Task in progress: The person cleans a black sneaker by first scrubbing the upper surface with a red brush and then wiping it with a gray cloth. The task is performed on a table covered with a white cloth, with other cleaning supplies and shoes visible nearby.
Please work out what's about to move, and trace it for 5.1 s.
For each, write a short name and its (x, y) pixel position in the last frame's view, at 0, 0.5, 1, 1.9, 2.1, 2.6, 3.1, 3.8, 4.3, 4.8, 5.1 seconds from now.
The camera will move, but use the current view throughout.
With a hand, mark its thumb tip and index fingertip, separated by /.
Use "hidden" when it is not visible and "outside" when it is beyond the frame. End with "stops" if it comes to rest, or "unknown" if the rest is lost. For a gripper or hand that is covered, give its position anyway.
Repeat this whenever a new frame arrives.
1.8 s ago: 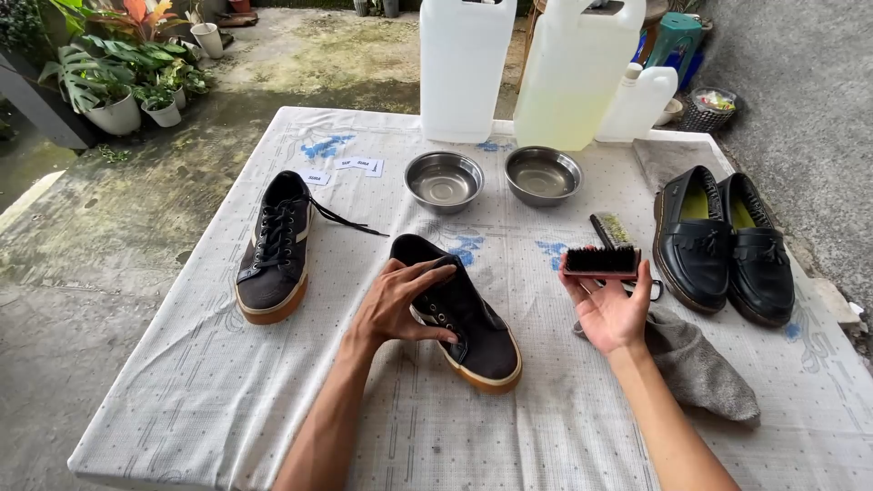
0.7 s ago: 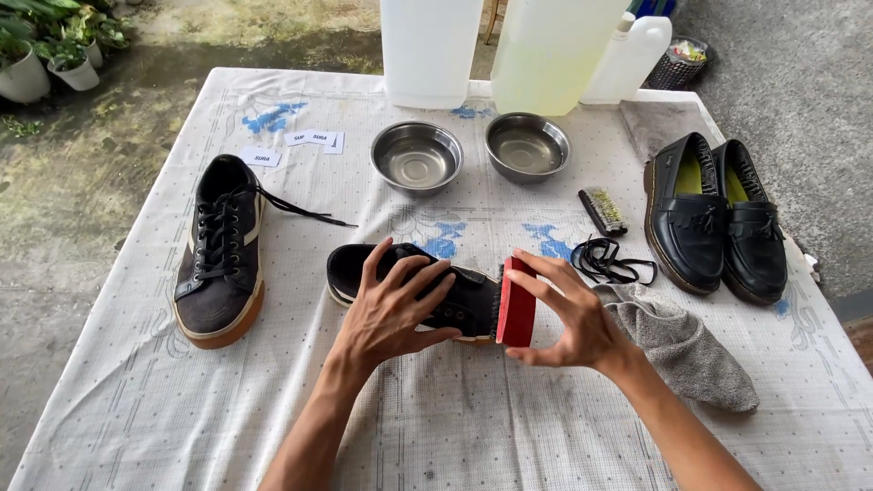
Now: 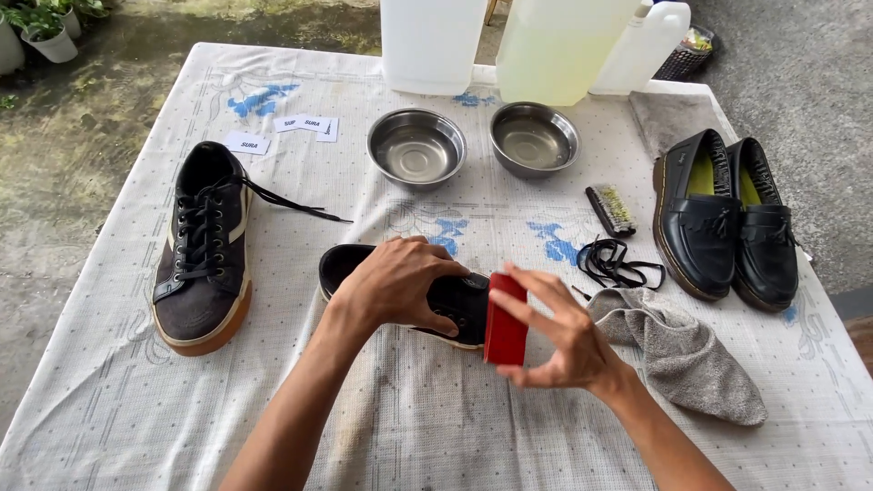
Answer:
black sneaker without laces: (420, 297) (418, 298) (421, 297) (421, 299) (421, 299) (417, 300) (414, 300) (404, 312) (408, 313) (403, 316) (407, 320)
red shoe brush: (506, 321) (495, 328) (496, 296) (499, 292) (501, 300) (521, 286) (498, 334) (492, 317) (542, 284) (481, 297) (488, 275)
left hand: (455, 337)/(465, 277) (451, 337)/(465, 281) (449, 338)/(466, 280) (452, 340)/(462, 282) (451, 339)/(461, 284) (451, 337)/(461, 284) (462, 335)/(448, 280) (455, 297)/(425, 283) (447, 282)/(424, 283) stops
right hand: (494, 377)/(489, 296) (484, 387)/(475, 308) (484, 344)/(474, 275) (488, 338)/(479, 271) (493, 349)/(480, 282) (499, 333)/(515, 267) (469, 380)/(488, 311) (459, 359)/(491, 295) (510, 309)/(549, 262) (445, 329)/(481, 276) (457, 296)/(492, 259)

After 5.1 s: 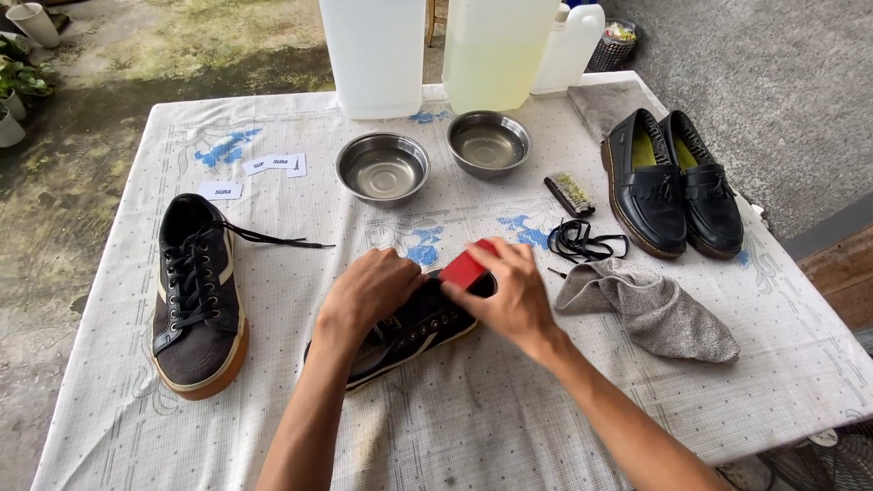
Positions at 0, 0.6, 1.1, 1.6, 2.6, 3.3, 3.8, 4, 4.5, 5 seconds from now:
red shoe brush: (468, 267) (478, 249) (458, 259) (464, 268) (473, 299) (471, 291) (483, 308) (489, 268) (483, 317) (492, 261)
left hand: (429, 281)/(410, 292) (430, 313)/(415, 290) (415, 303)/(395, 307) (411, 298)/(398, 304) (408, 292)/(405, 293) (411, 298)/(406, 292) stops
right hand: (443, 291)/(469, 253) (450, 263)/(483, 236) (433, 281)/(459, 246) (474, 303)/(446, 249) (501, 339)/(433, 263) (494, 332)/(433, 259) (508, 351)/(450, 274) (498, 313)/(466, 234) (488, 363)/(455, 288) (466, 284)/(496, 240)

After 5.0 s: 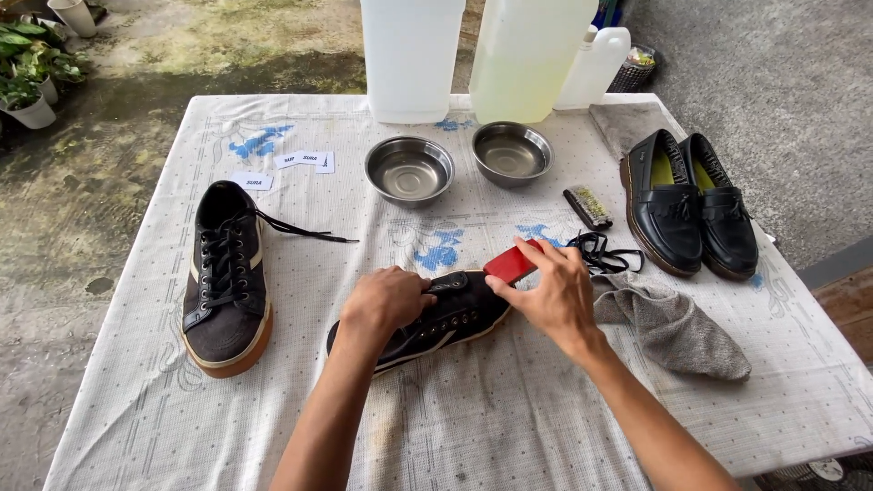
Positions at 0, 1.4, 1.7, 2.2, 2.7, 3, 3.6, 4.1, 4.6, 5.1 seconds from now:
red shoe brush: (513, 265) (489, 260) (471, 264) (506, 251) (478, 283) (500, 279) (501, 279) (497, 257) (477, 273) (468, 287)
left hand: (435, 298)/(426, 293) (433, 302)/(423, 300) (431, 306)/(421, 301) (431, 308)/(419, 301) (430, 306)/(417, 304) (431, 307)/(417, 308) (431, 304)/(409, 318) (421, 291)/(406, 312) (420, 284)/(414, 306) (421, 284)/(417, 305)
right hand: (487, 285)/(517, 245) (463, 271)/(493, 243) (443, 277)/(473, 250) (485, 260)/(521, 254) (453, 298)/(477, 267) (476, 292)/(503, 266) (474, 294)/(505, 265) (471, 270)/(503, 244) (451, 290)/(483, 258) (441, 305)/(471, 269)

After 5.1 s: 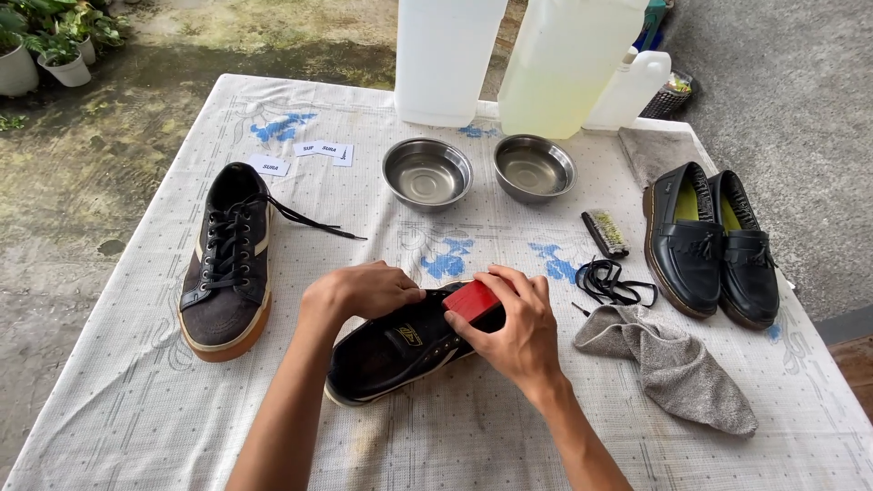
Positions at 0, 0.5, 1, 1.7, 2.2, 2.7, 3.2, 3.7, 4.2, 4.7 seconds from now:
black sneaker without laces: (415, 341) (415, 340) (421, 337) (419, 340) (420, 341) (423, 340) (439, 338) (435, 345) (433, 344) (442, 341)
red shoe brush: (472, 301) (499, 290) (521, 284) (509, 304) (527, 314) (515, 322) (535, 287) (528, 303) (503, 323) (543, 303)
left hand: (425, 292)/(417, 313) (424, 296)/(417, 316) (429, 298)/(422, 315) (426, 298)/(418, 317) (428, 299)/(417, 316) (432, 300)/(422, 314) (456, 376)/(440, 330) (445, 375)/(475, 364) (448, 381)/(471, 359) (402, 340)/(402, 368)
right hand: (442, 317)/(478, 283) (470, 301)/(505, 275) (494, 292)/(525, 272) (481, 315)/(514, 287) (496, 323)/(535, 300) (499, 369)/(502, 305) (513, 322)/(531, 270) (509, 326)/(531, 277) (478, 354)/(505, 293) (525, 321)/(544, 282)

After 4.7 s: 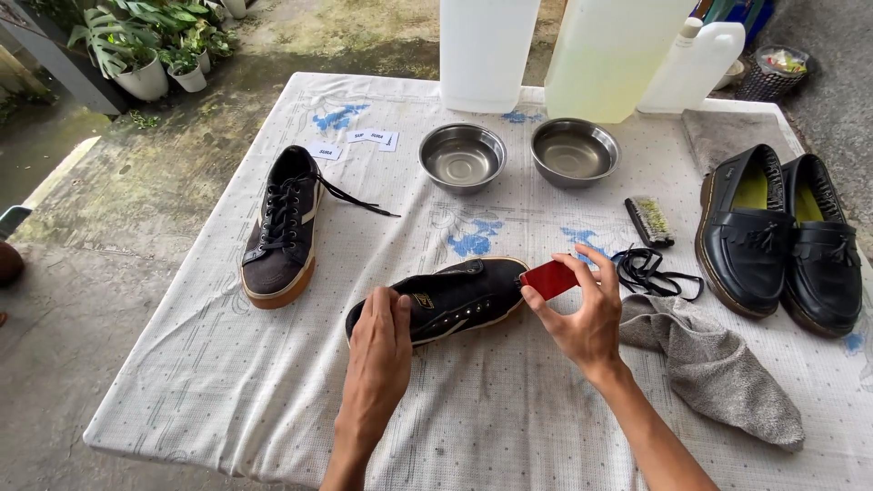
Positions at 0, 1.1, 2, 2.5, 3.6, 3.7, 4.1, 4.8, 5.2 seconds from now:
red shoe brush: (550, 280) (528, 293) (507, 302) (486, 295) (486, 300) (488, 300) (493, 288) (477, 256) (470, 249)
left hand: (401, 297)/(401, 324) (507, 282)/(450, 236) (472, 333)/(443, 272) (450, 344)/(433, 273) (441, 311)/(436, 284) (444, 314)/(431, 266) (442, 309)/(446, 269) (406, 277)/(438, 251) (395, 275)/(433, 248)
right hand: (528, 294)/(555, 260) (503, 313)/(531, 268) (479, 313)/(519, 274) (459, 307)/(498, 268) (457, 308)/(494, 274) (459, 308)/(495, 275) (465, 294)/(503, 266) (441, 258)/(481, 240) (438, 249)/(482, 234)

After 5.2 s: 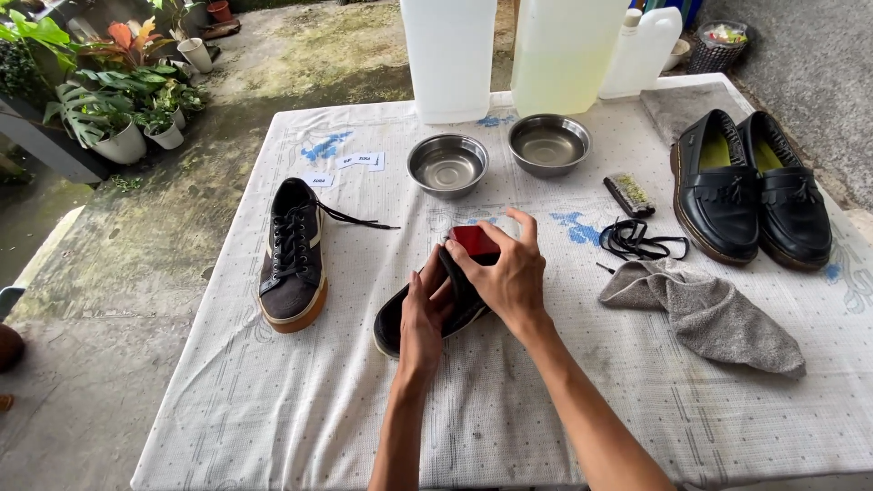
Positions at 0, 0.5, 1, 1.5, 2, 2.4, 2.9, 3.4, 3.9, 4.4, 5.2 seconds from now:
red shoe brush: (475, 241) (453, 253) (446, 260) (461, 247) (472, 242) (477, 244) (467, 261) (443, 276) (451, 264) (474, 263) (484, 260)
left hand: (412, 274)/(440, 247) (405, 267)/(439, 238) (390, 267)/(434, 245) (383, 266)/(432, 242) (381, 269)/(428, 243) (383, 271)/(424, 245) (382, 277)/(426, 251) (369, 280)/(422, 251) (364, 287)/(426, 254) (370, 283)/(423, 250) (375, 271)/(424, 242)
right hand: (446, 245)/(483, 227) (423, 260)/(455, 236) (411, 271)/(449, 241) (433, 257)/(467, 228) (448, 252)/(479, 225) (454, 257)/(479, 227) (435, 270)/(466, 249) (412, 295)/(443, 256) (421, 282)/(452, 241) (445, 272)/(480, 244) (453, 267)/(484, 246)

